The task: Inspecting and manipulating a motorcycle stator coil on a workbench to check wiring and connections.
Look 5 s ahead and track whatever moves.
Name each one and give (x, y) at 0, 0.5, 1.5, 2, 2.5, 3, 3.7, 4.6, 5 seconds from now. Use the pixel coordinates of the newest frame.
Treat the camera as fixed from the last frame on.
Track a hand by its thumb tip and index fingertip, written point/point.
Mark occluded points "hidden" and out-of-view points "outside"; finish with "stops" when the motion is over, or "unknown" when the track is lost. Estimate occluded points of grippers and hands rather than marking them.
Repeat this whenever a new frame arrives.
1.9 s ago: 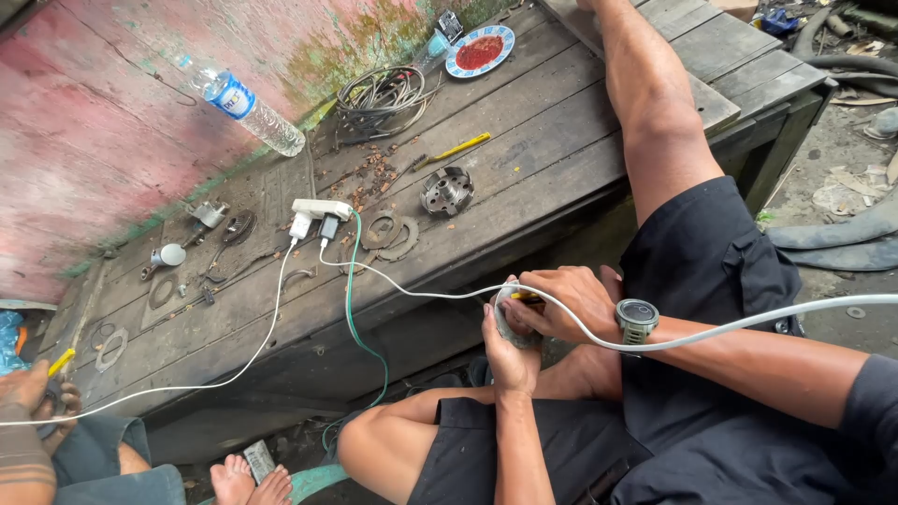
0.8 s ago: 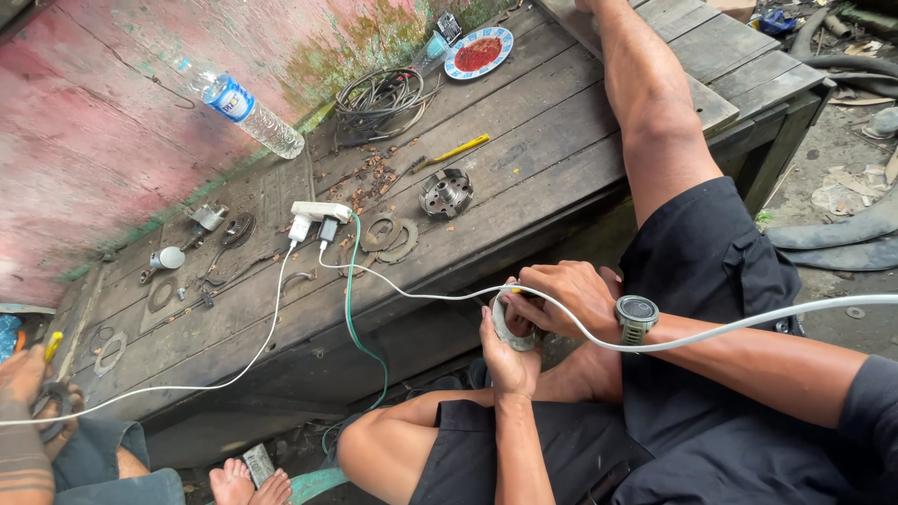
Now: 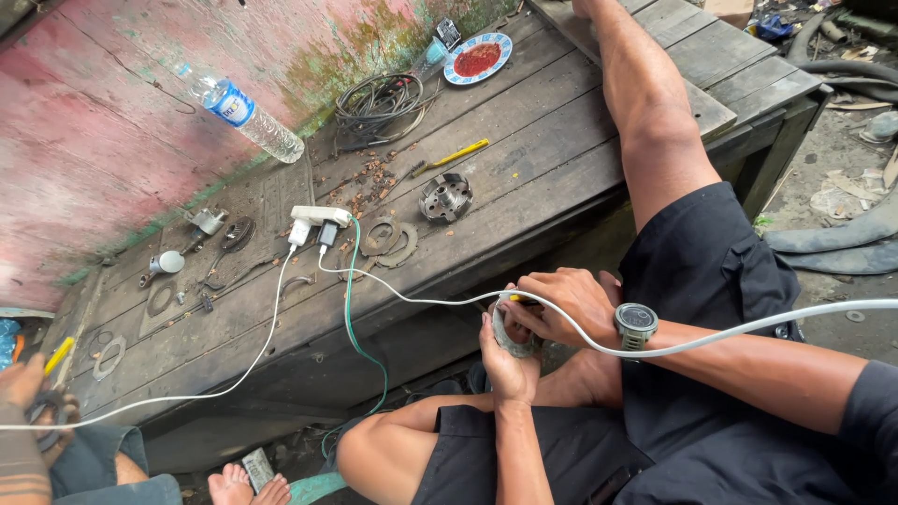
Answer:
yellow utility knife: (525, 299) (524, 301) (519, 312) (524, 301) (518, 315) (524, 301) (522, 304) (519, 315) (519, 316)
right hand: (509, 308)/(533, 305) (507, 310)/(531, 309) (502, 320)/(523, 318) (507, 307)/(529, 308) (503, 326)/(524, 322) (507, 308)/(529, 308) (508, 312)/(526, 311) (505, 325)/(526, 321) (505, 326)/(526, 323)

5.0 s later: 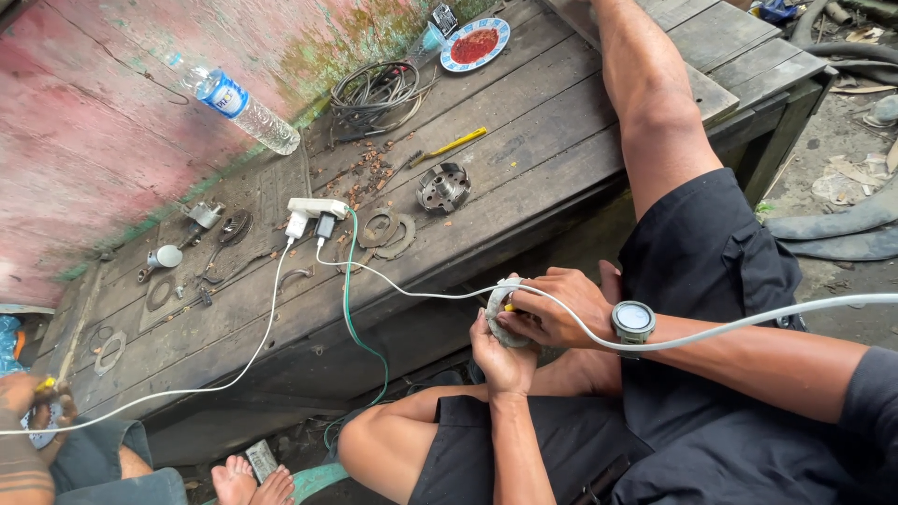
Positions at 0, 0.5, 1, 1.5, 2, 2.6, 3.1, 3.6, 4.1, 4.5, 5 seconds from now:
yellow utility knife: (518, 307) (524, 288) (515, 291) (518, 300) (516, 294) (518, 300) (518, 299) (513, 297) (516, 303) (519, 301) (523, 278)
left hand: (479, 306)/(503, 291) (477, 305)/(504, 288) (470, 309)/(498, 276) (458, 299)/(496, 282) (461, 301)/(496, 288) (464, 299)/(495, 292) (461, 294)/(496, 285) (477, 307)/(503, 301) (462, 300)/(493, 284) (467, 305)/(496, 286) (473, 306)/(500, 286)
right hand: (504, 318)/(525, 314) (508, 296)/(524, 292) (511, 300)/(516, 294) (510, 320)/(517, 316) (510, 310)/(527, 308) (510, 317)/(521, 318) (509, 315)/(524, 316) (506, 312)/(523, 312) (504, 321)/(519, 323) (504, 319)/(518, 320) (515, 292)/(524, 291)

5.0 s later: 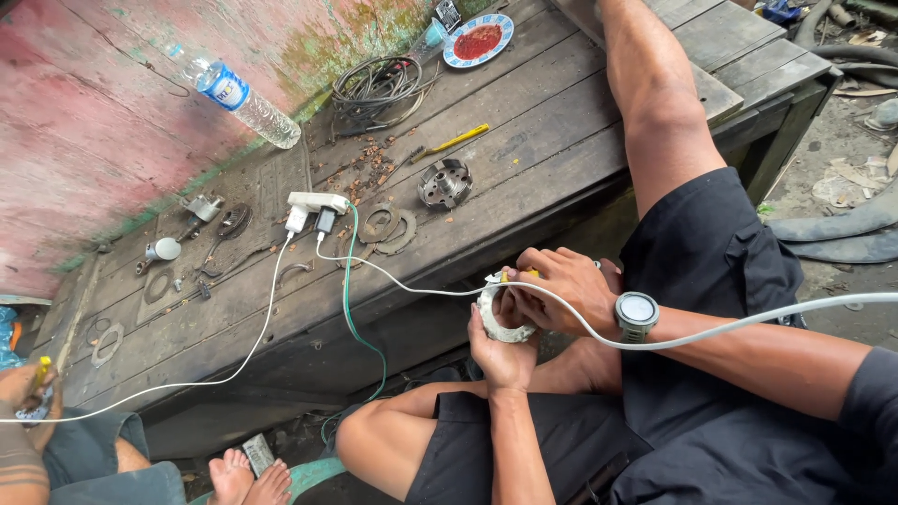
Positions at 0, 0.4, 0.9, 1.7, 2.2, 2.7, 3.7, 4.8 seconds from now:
yellow utility knife: (525, 276) (522, 282) (517, 301) (519, 297) (516, 293) (520, 299) (516, 299) (515, 305)
right hand: (516, 290)/(525, 289) (511, 298)/(523, 297) (507, 318)/(522, 320) (505, 314)/(525, 316) (508, 309)/(525, 310) (507, 315)/(523, 319) (505, 317)/(510, 315) (507, 320)/(521, 322)

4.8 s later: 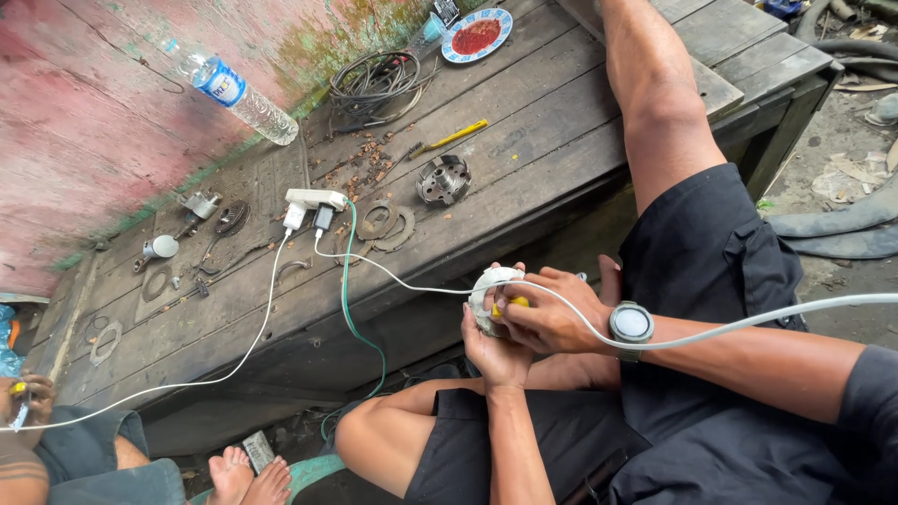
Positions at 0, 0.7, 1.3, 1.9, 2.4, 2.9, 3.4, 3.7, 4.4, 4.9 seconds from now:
left hand: (464, 303)/(491, 268) (465, 301)/(494, 277) (457, 294)/(492, 281) (459, 293)/(492, 283) (463, 295)/(495, 284) (463, 294)/(494, 286) stops

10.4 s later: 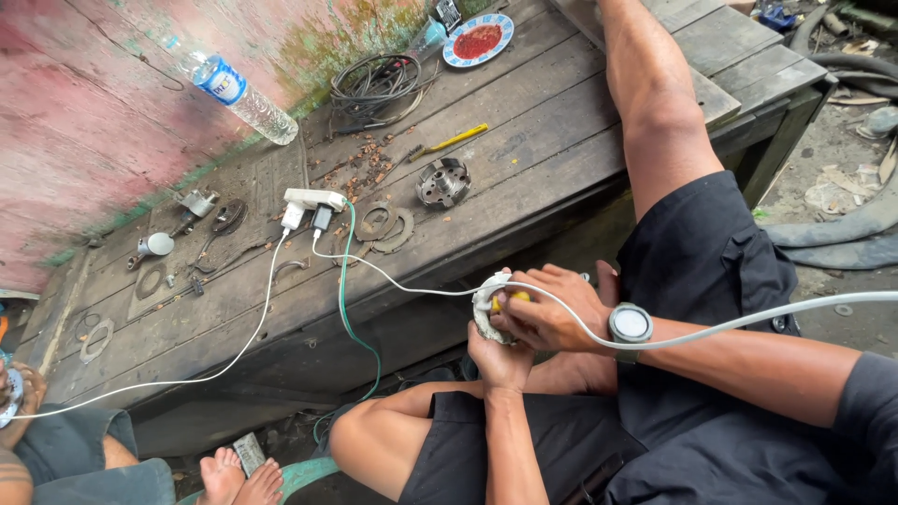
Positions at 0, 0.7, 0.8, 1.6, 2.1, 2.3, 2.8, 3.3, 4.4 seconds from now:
left hand: (476, 299)/(495, 305) (472, 300)/(492, 307) (472, 299)/(492, 306) (468, 299)/(489, 307) (471, 302)/(494, 319) (479, 309)/(496, 317) (487, 312)/(493, 305) (483, 308)/(497, 277) (483, 305)/(491, 269)
right hand: (504, 315)/(523, 318) (503, 314)/(516, 314) (502, 319)/(514, 320) (505, 315)/(514, 314) (506, 316)/(515, 315) (506, 316)/(517, 317) (505, 318)/(502, 309) stops

